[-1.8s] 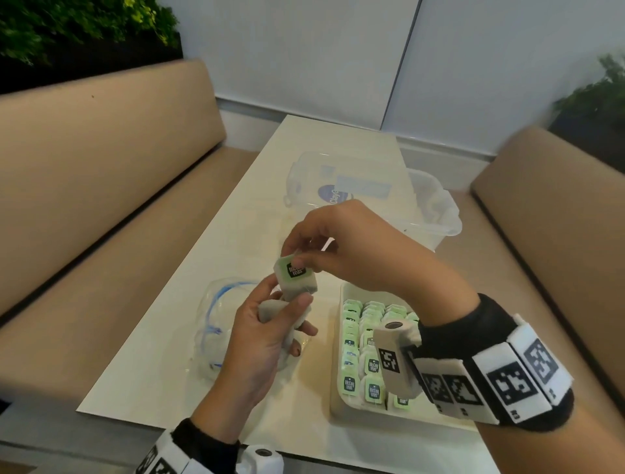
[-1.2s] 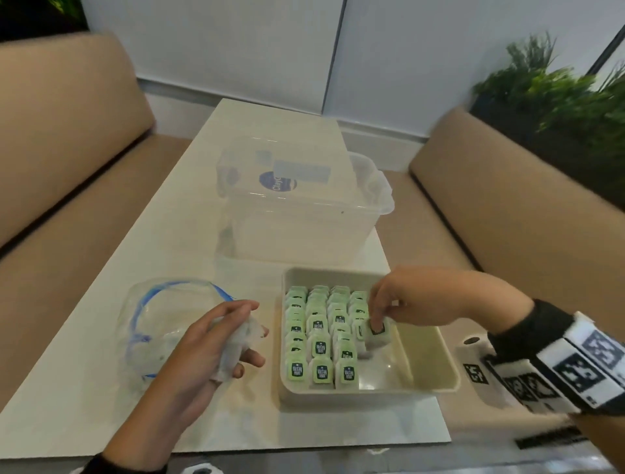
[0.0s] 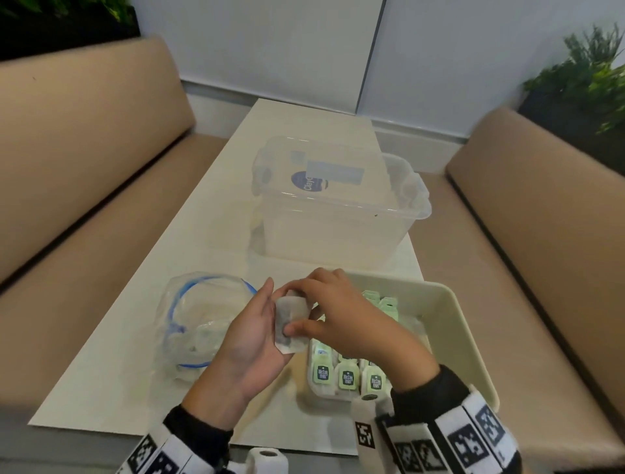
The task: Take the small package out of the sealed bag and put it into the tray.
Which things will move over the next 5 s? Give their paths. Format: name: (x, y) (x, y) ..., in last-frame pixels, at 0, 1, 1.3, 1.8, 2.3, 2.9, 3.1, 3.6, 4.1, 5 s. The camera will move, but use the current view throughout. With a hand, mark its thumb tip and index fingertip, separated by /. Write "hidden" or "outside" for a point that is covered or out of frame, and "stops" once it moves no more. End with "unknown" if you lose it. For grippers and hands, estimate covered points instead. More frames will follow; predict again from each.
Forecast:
tea bag with green tag: (291, 323) (282, 333) (278, 330) (303, 275) (311, 268) (336, 284) (399, 332) (397, 365) (395, 359) (395, 359)
tea bag with green tag: hidden (290, 310) (287, 310) (271, 298) (275, 297) (282, 302) (281, 327) (278, 331) (294, 315) (321, 287)
left hand: (274, 278)/(313, 282) (280, 292)/(310, 297) (299, 289)/(302, 296) (274, 263)/(288, 275) (314, 286)/(316, 274) (312, 295)/(309, 276) (293, 307)/(300, 301) (289, 310)/(299, 307) (278, 275)/(317, 287) (341, 312)/(336, 276)
right hand: (280, 328)/(281, 292) (280, 330)/(273, 305) (283, 329)/(263, 314) (309, 266)/(301, 252) (327, 246)/(303, 253) (354, 266)/(331, 280) (416, 310)/(390, 330) (424, 340)/(393, 361) (355, 300)/(342, 294) (314, 271)/(299, 252)

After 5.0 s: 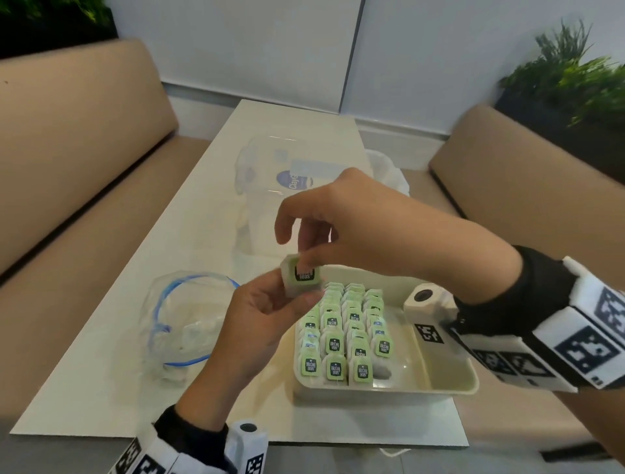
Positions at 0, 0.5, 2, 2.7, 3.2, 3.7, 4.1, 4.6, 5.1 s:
clear zip bag with blue seal: (187, 323) (187, 323) (187, 323) (205, 319) (195, 327) (183, 323) stops
tea bag with green tag: (302, 277) (336, 296) hidden (382, 365) stops
tea bag with green tag: hidden hidden hidden hidden hidden (209, 272) (202, 277) (262, 271) (275, 272)
tea bag with green tag: hidden hidden hidden hidden (194, 332) (179, 295) (166, 305) (236, 303) (257, 309)
left hand: (322, 301)/(317, 266) (324, 319)/(320, 283) (187, 380)/(124, 347) (221, 372)/(168, 321) (220, 372)/(167, 322) (38, 325)/(46, 285) (165, 262)/(191, 256) (232, 261)/(261, 255) (255, 261)/(271, 259)
right hand: (294, 260)/(278, 243) (329, 270)/(319, 282) (214, 277)/(193, 290) (208, 341)/(227, 335) (208, 323)/(195, 331) (196, 286)/(186, 284) (190, 292)/(160, 286) (261, 256)/(247, 250) (268, 275)/(273, 250)

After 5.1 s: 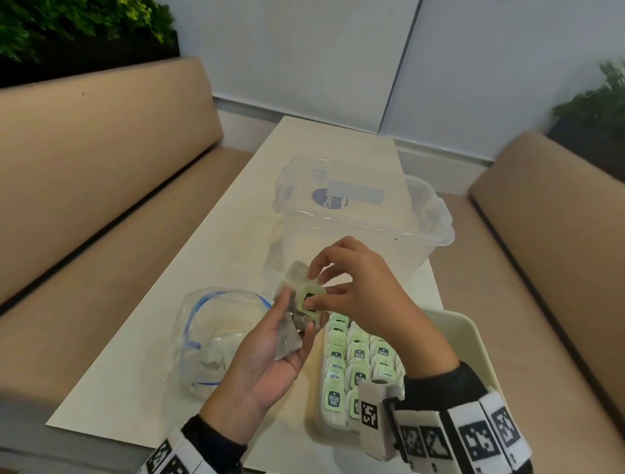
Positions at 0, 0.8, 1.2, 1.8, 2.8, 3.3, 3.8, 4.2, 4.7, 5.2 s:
tea bag with green tag: (309, 301) (329, 290) (334, 286) (439, 425) (413, 422) stops
tea bag with green tag: (296, 274) (340, 325) (342, 319) (322, 337) (322, 335) (319, 334) (320, 333) (330, 329) (353, 323) (374, 328)
tea bag with green tag: (287, 338) (292, 317) (289, 316) (286, 338) (287, 335) (283, 334) (285, 331) (291, 335) (326, 355) (334, 354)
left hand: (290, 287)/(306, 287) (345, 331)/(342, 299) (339, 314)/(339, 295) (317, 332)/(324, 322) (317, 328)/(320, 320) (313, 325)/(317, 319) (314, 329)/(318, 321) (321, 327)/(318, 321) (339, 305)/(354, 312) (371, 350)/(377, 342)
right hand: (302, 304)/(309, 279) (328, 274)/(317, 273) (345, 266)/(326, 264) (451, 393)/(431, 420) (457, 432)/(454, 414) (439, 395)/(433, 385) (443, 359)/(428, 357) (441, 353)/(437, 350) (366, 306)/(355, 304) (386, 310)/(375, 316)

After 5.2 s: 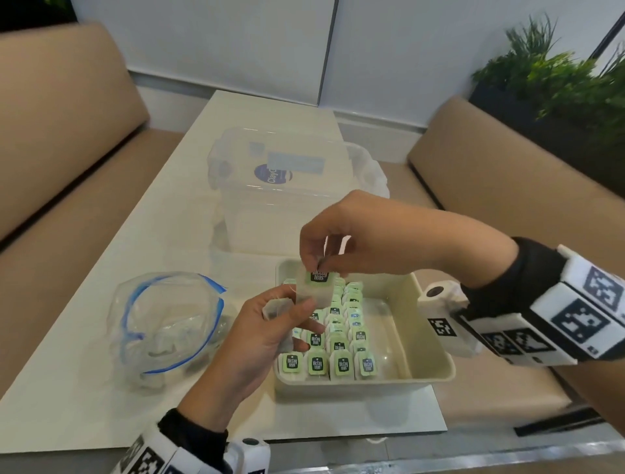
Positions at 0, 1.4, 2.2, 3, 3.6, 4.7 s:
tea bag with green tag: (315, 284) (373, 303) hidden (370, 299) hidden hidden
tea bag with green tag: (279, 315) (245, 323) (269, 265) (285, 247) (382, 295) (371, 298)
left hand: (313, 304)/(320, 296) (257, 285)/(275, 286) (270, 267)/(285, 255) (296, 269)/(293, 241) (259, 345)/(262, 359) (248, 370)/(247, 382)
right hand: (323, 264)/(312, 270) (389, 290)/(368, 290) (279, 277)/(270, 256) (297, 226)/(286, 226) (394, 277)/(375, 294) (369, 260)/(339, 269)

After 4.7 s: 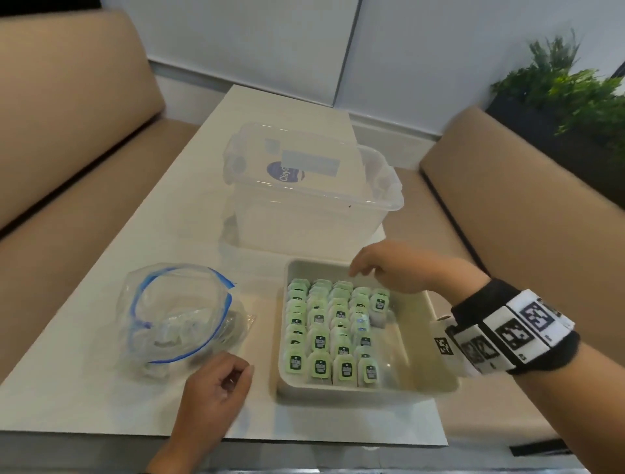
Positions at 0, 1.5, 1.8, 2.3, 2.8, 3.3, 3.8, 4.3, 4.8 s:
tea bag with green tag: hidden (181, 311) (140, 309) (194, 307) (261, 267) (260, 267) (301, 270) (386, 322) (377, 316)
tea bag with green tag: hidden hidden hidden hidden hidden (216, 297) (259, 303) (245, 305) (253, 304)
left hand: (251, 367)/(249, 380) (181, 369)/(107, 307) (73, 279)/(122, 258) (190, 261)/(228, 261) (241, 280)/(260, 276) (259, 289)/(243, 248) (288, 302)/(289, 287) (256, 297)/(275, 285) (264, 294)/(283, 285)
right hand: (379, 266)/(347, 272) (183, 318)/(184, 307) (125, 316)/(131, 298) (200, 322)/(205, 292) (264, 259)/(245, 244) (280, 249)/(273, 247) (318, 254)/(306, 263) (406, 304)/(387, 318) (398, 309)/(378, 308)

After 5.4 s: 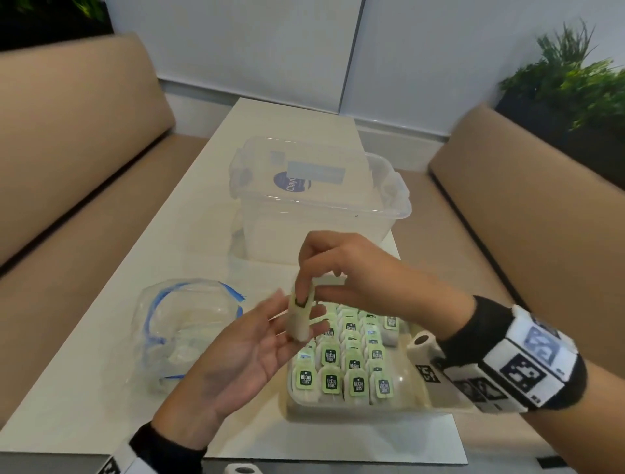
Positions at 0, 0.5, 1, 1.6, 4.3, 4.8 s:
clear zip bag with blue seal: (184, 330) (184, 330) (184, 330) (184, 330) (192, 338) (173, 341)
tea bag with green tag: (300, 313) (301, 294) (300, 292) (397, 348) (374, 344) hidden
left hand: (283, 283)/(312, 297) (302, 315)/(294, 280) (312, 332)/(288, 280) (251, 367)/(263, 391) (205, 378)/(172, 343) (188, 399)/(137, 321)
right hand: (309, 295)/(297, 297) (319, 275)/(303, 285) (333, 270)/(315, 280) (409, 323)/(395, 338) (174, 360)/(178, 354) (184, 327)/(174, 310)

